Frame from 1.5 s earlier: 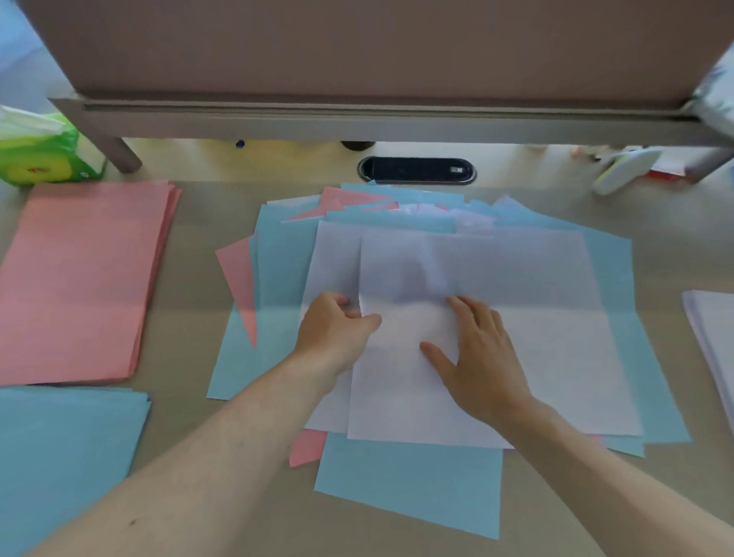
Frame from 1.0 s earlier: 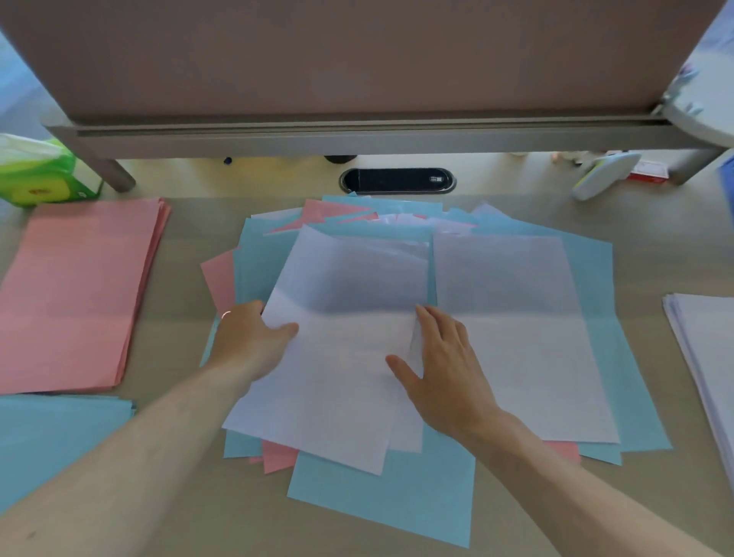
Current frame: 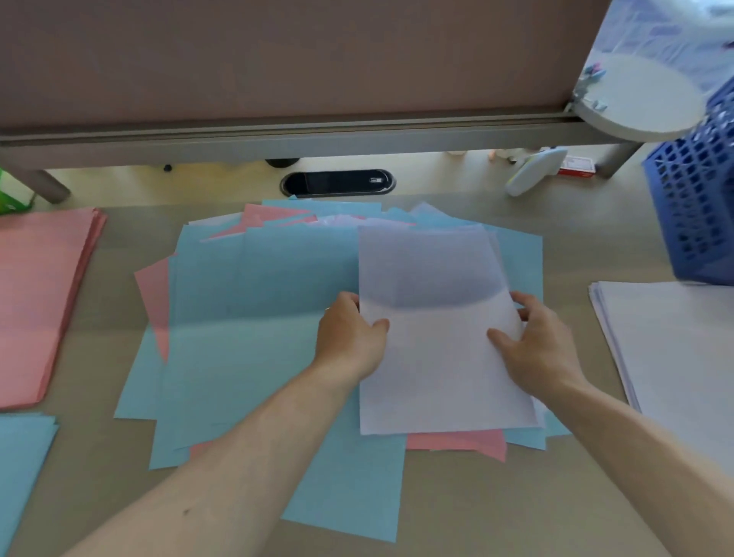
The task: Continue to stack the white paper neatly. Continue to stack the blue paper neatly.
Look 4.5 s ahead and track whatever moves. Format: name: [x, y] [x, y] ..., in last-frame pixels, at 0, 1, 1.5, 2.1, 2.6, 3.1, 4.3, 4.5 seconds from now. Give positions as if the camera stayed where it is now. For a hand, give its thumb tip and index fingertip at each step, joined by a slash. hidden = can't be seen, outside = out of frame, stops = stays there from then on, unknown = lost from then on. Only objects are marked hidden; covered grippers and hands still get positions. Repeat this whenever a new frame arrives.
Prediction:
bunch of white paper sheets: [442, 327] [452, 213] [606, 265] outside outside [570, 313] stops
bunch of blue paper sheets: [338, 431] [338, 431] [338, 431] [338, 431] [338, 431] [338, 431] [303, 344] [302, 344]
left hand: [387, 319]/[368, 311] [373, 260]/[364, 209] [503, 264]/[520, 253] [664, 380]/[660, 402] [657, 384]/[636, 387] [393, 354]/[360, 342] [252, 326]/[217, 331] [266, 326]/[237, 329]
right hand: [492, 330]/[505, 296] [489, 273]/[496, 240] [676, 288]/[693, 284] outside outside [544, 369]/[548, 339] [345, 300]/[347, 292] [336, 292]/[346, 284]

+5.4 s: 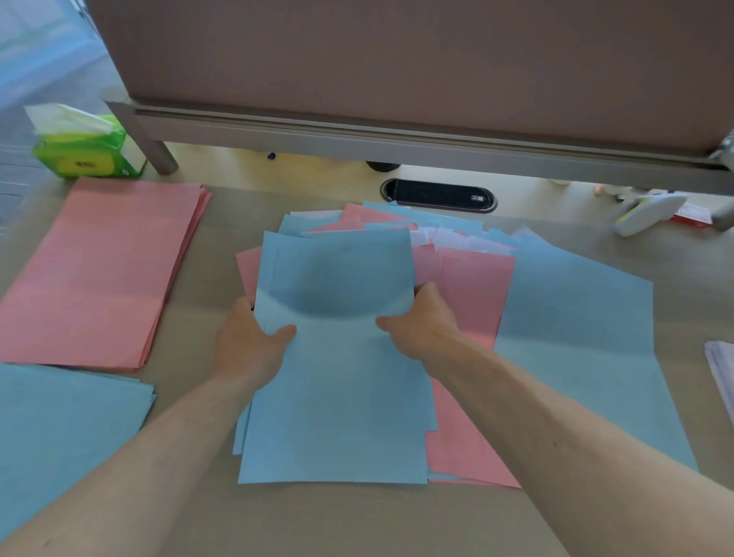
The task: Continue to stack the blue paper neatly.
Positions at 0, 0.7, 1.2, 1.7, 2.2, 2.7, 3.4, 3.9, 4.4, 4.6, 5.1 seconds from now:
bunch of blue paper sheets: [338, 354] [352, 330] [587, 348] [582, 361] [582, 365] [598, 372] [556, 163] [409, 233] outside [18, 456] [41, 458]
left hand: [291, 325]/[267, 315] [303, 312]/[279, 298] [539, 312]/[523, 294] [570, 322]/[534, 312] [559, 313]/[520, 309] [593, 330]/[570, 318] [487, 204]/[501, 154] [335, 262]/[339, 234] outside outside outside
right hand: [381, 318]/[400, 306] [415, 301]/[402, 291] [646, 335]/[642, 321] [637, 349]/[655, 330] [659, 362]/[669, 336] [669, 370]/[672, 345] [631, 230]/[655, 195] [480, 244]/[488, 232] outside outside [24, 391]/[16, 381]

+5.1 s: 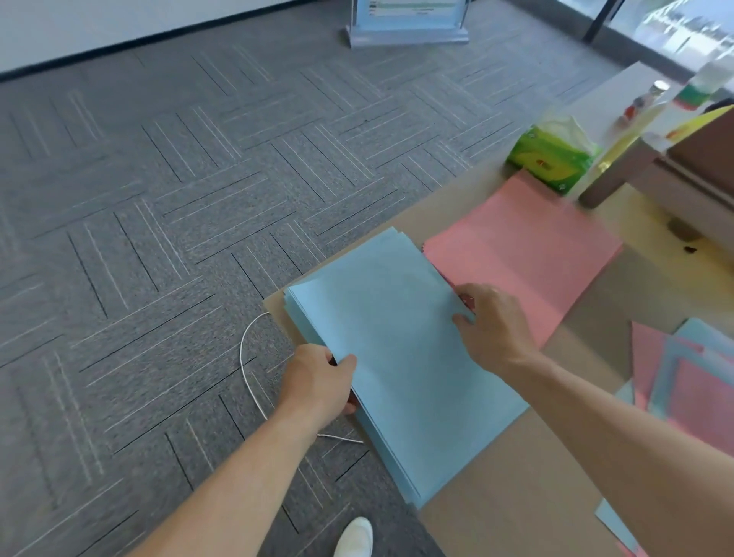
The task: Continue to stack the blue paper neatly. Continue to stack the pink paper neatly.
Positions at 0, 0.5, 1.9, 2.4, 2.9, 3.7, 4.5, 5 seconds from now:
bunch of pink paper sheets: [705, 408] [705, 408] [675, 498] [668, 499] outside outside outside outside
left hand: [349, 359]/[341, 384] [345, 353]/[340, 388] outside/[665, 418] outside/[655, 434] outside outside outside outside
right hand: [463, 319]/[455, 304] [461, 315]/[451, 295] outside outside outside outside outside outside

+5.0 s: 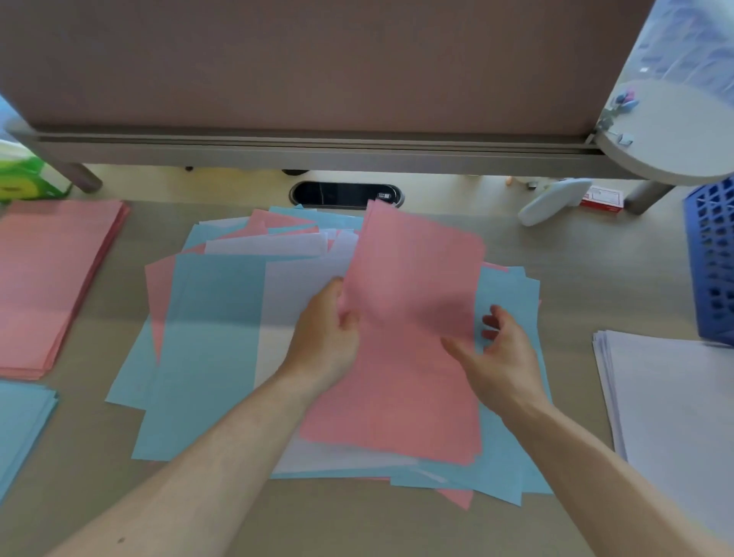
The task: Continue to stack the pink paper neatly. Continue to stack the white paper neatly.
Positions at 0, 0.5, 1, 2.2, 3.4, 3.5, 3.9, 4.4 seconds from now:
bunch of pink paper sheets: [404, 339] [313, 236] [153, 239] [79, 266] stops
single white paper sheet: [287, 322] [287, 322] [287, 322] [287, 322] [312, 370] [309, 368] [336, 332] [588, 426]
left hand: [354, 318]/[368, 301] [232, 276]/[208, 230] [25, 287]/[40, 267] [134, 304]/[147, 289] [281, 352]/[256, 349] [279, 354]/[256, 347] [287, 320]/[269, 313] [508, 388]/[509, 407]
right hand: [441, 338]/[489, 304] [361, 270]/[362, 256] [180, 257]/[175, 254] [250, 306]/[268, 300] [376, 370]/[401, 359] [376, 361]/[389, 352] [415, 334]/[409, 340] [707, 434]/[718, 435]

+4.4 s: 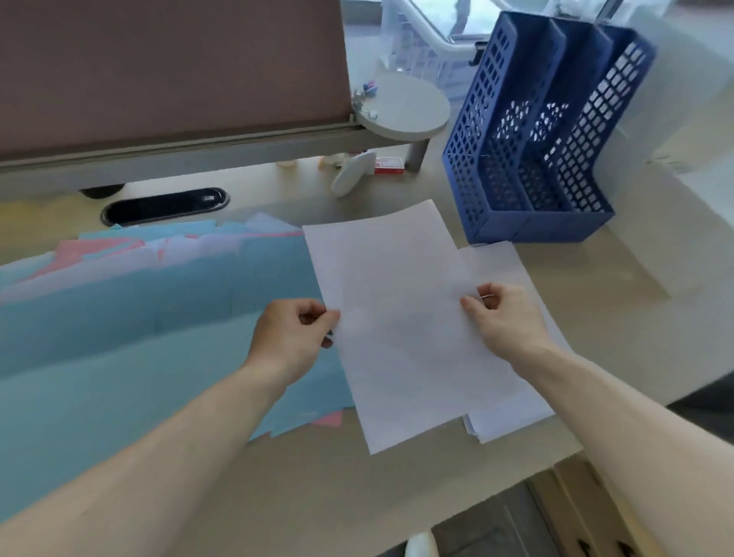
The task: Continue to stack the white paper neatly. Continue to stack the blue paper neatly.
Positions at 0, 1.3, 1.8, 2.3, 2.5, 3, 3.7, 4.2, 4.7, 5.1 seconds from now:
single white paper sheet: [404, 322] [540, 325] [307, 297] stops
bunch of blue paper sheets: [264, 299] [264, 299] [264, 299] [316, 319] [313, 318] [94, 391] [93, 393] [211, 353] [202, 360] [158, 294]
left hand: [335, 311]/[338, 325] [450, 310]/[440, 326] [289, 321]/[255, 302] [263, 334]/[247, 345] [246, 330]/[234, 357] [3, 430]/outside [22, 447]/outside [99, 373]/[39, 356] [102, 360]/[97, 367] [7, 326]/[19, 302]
right hand: [463, 294]/[471, 293] [538, 313]/[536, 296] [381, 323]/[381, 285] [295, 368]/[308, 307] [283, 365]/[300, 307] [113, 377]/[168, 333] [82, 370]/[92, 375] [218, 326]/[222, 318] [201, 335]/[217, 314] [176, 298]/[187, 282]

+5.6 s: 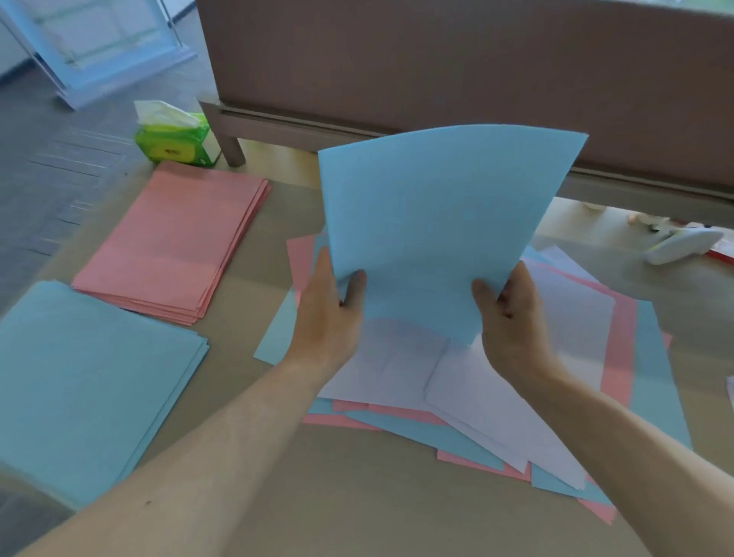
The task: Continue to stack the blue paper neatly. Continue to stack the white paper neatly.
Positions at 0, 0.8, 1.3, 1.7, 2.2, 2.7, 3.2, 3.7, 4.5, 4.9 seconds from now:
bunch of blue paper sheets: [436, 230] [132, 368] [143, 366] [140, 369] [111, 380] stops
bunch of white paper sheets: [539, 362] [539, 362] [539, 362] [539, 362] [539, 362] [539, 362] [509, 369] [456, 346] [428, 322] [381, 329]
left hand: [359, 268]/[366, 226] outside outside [2, 451]/outside [128, 334]/[87, 295] [361, 330]/[346, 295] [470, 339]/[449, 326] [423, 308]/[408, 323] [397, 296]/[396, 293] [345, 313]/[333, 305]
right hand: [479, 279]/[479, 266] [130, 320]/[127, 325] [120, 330]/[111, 312] [124, 330]/[102, 303] [216, 288]/[231, 247] [432, 339]/[454, 296] [475, 347]/[507, 307] [505, 338]/[527, 306] [475, 340]/[502, 312] [450, 311]/[479, 289]

